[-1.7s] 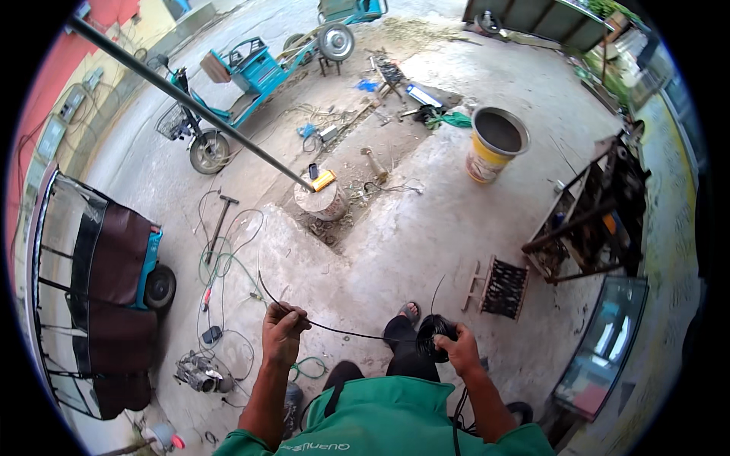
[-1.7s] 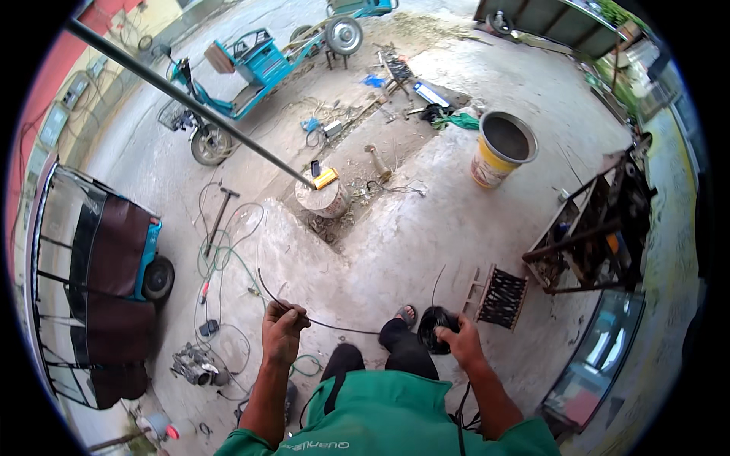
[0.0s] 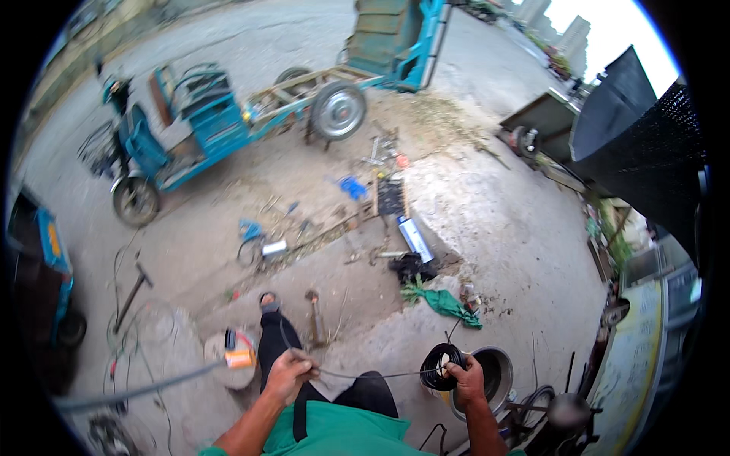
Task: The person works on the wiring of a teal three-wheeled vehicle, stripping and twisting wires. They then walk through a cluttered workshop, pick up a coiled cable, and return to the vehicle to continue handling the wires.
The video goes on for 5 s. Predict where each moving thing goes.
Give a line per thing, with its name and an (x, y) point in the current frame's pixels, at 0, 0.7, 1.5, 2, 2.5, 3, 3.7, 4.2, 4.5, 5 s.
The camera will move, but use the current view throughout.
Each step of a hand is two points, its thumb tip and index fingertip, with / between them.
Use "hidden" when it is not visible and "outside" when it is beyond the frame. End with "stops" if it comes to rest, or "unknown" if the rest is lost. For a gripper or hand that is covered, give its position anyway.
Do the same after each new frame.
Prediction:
coil of black cable: (443, 367) (323, 217) (369, 152) (347, 110) (336, 91) (337, 83) (330, 85) (326, 75) (322, 77) (328, 86)
left hand: (308, 364)/(307, 361) (211, 206)/(211, 204) (261, 147)/(260, 151) (249, 127)/(248, 131) (252, 104)/(250, 106) (264, 98)/(260, 101) (292, 86)/(287, 90) (328, 72)/(326, 76) (323, 74)/(323, 77) (313, 84)/(312, 85)
right hand: (450, 365)/(452, 359) (321, 215)/(328, 218) (372, 145)/(375, 147) (350, 113)/(352, 116) (340, 97)/(342, 100) (339, 88)/(340, 91) (330, 81)/(331, 86) (325, 74)/(326, 82) (324, 73)/(322, 83) (327, 86)/(327, 93)

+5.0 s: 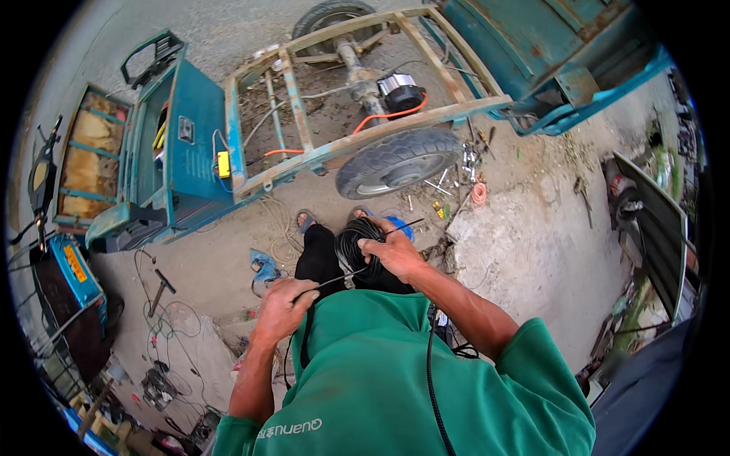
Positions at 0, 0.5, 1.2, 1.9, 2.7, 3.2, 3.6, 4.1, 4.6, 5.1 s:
coil of black cable: (362, 246) (372, 245) (369, 263) (314, 294) (270, 202) (326, 166) (337, 178) (330, 201) (321, 202) (323, 191)
yellow-handled pliers: (161, 132) (161, 132) (161, 132) (161, 132) (161, 132) (161, 132) (161, 132) (172, 127) (171, 127) (135, 128)
left hand: (316, 295)/(316, 287) (279, 296)/(278, 290) (288, 341)/(290, 340) (318, 384)/(322, 381) (182, 333)/(181, 326) (104, 203)/(108, 199) (151, 139)/(153, 139) (168, 145)/(168, 143) (167, 145)/(169, 146) (125, 148)/(125, 149)
right hand: (361, 245)/(364, 223) (372, 251)/(383, 221) (371, 262)/(365, 236) (308, 306)/(296, 280) (298, 202)/(292, 171) (330, 159)/(331, 138) (342, 170)/(349, 153) (336, 192)/(347, 177) (327, 194)/(342, 179) (328, 191)/(338, 167)

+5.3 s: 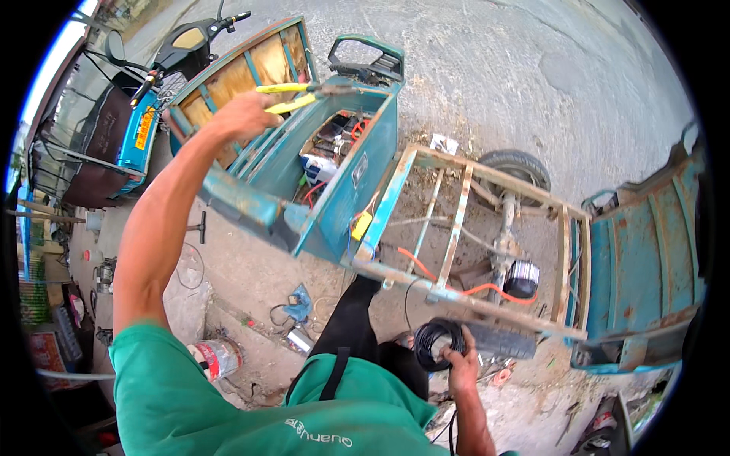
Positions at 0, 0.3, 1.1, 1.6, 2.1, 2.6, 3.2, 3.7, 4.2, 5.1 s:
coil of black cable: (439, 344) (438, 371) (377, 397) (377, 365) (382, 314) (384, 296) (381, 304) (383, 299) (383, 298) (380, 291)
yellow-handled pliers: (302, 95) (279, 223) (268, 344) (272, 334) (342, 287) (346, 293) stops
left hand: (279, 120)/(270, 117) (253, 282)/(242, 279) (263, 358)/(261, 358) (269, 346)/(266, 347) (328, 296)/(329, 291) (332, 279)/(333, 272) (359, 243)/(366, 241) (361, 252)/(362, 256) (374, 302)/(373, 299) (378, 301)/(378, 299)
right hand: (447, 354)/(461, 329) (445, 377)/(460, 352) (382, 402)/(400, 383) (382, 364)/(394, 348) (383, 316)/(392, 302) (383, 299)/(390, 284) (380, 306)/(384, 293) (383, 300)/(389, 287) (385, 297)/(389, 285) (382, 294)/(384, 296)

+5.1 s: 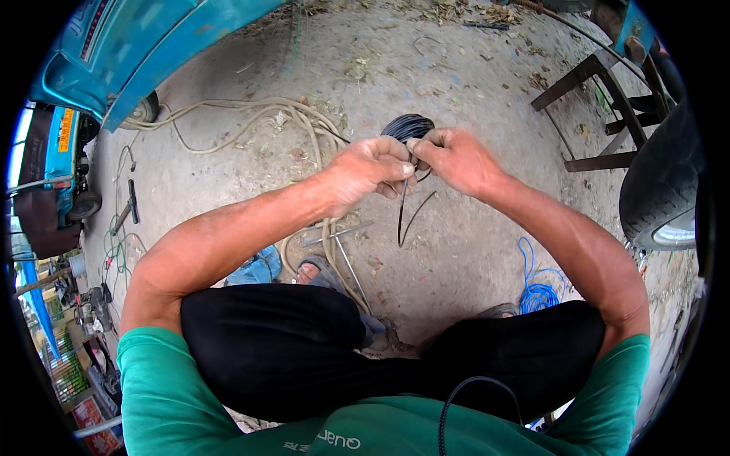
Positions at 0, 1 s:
coil of black cable: (408, 142) (382, 146)
left hand: (413, 170)/(411, 168) (384, 134)/(378, 133)
right hand: (416, 151)/(425, 159) (391, 172)/(396, 179)

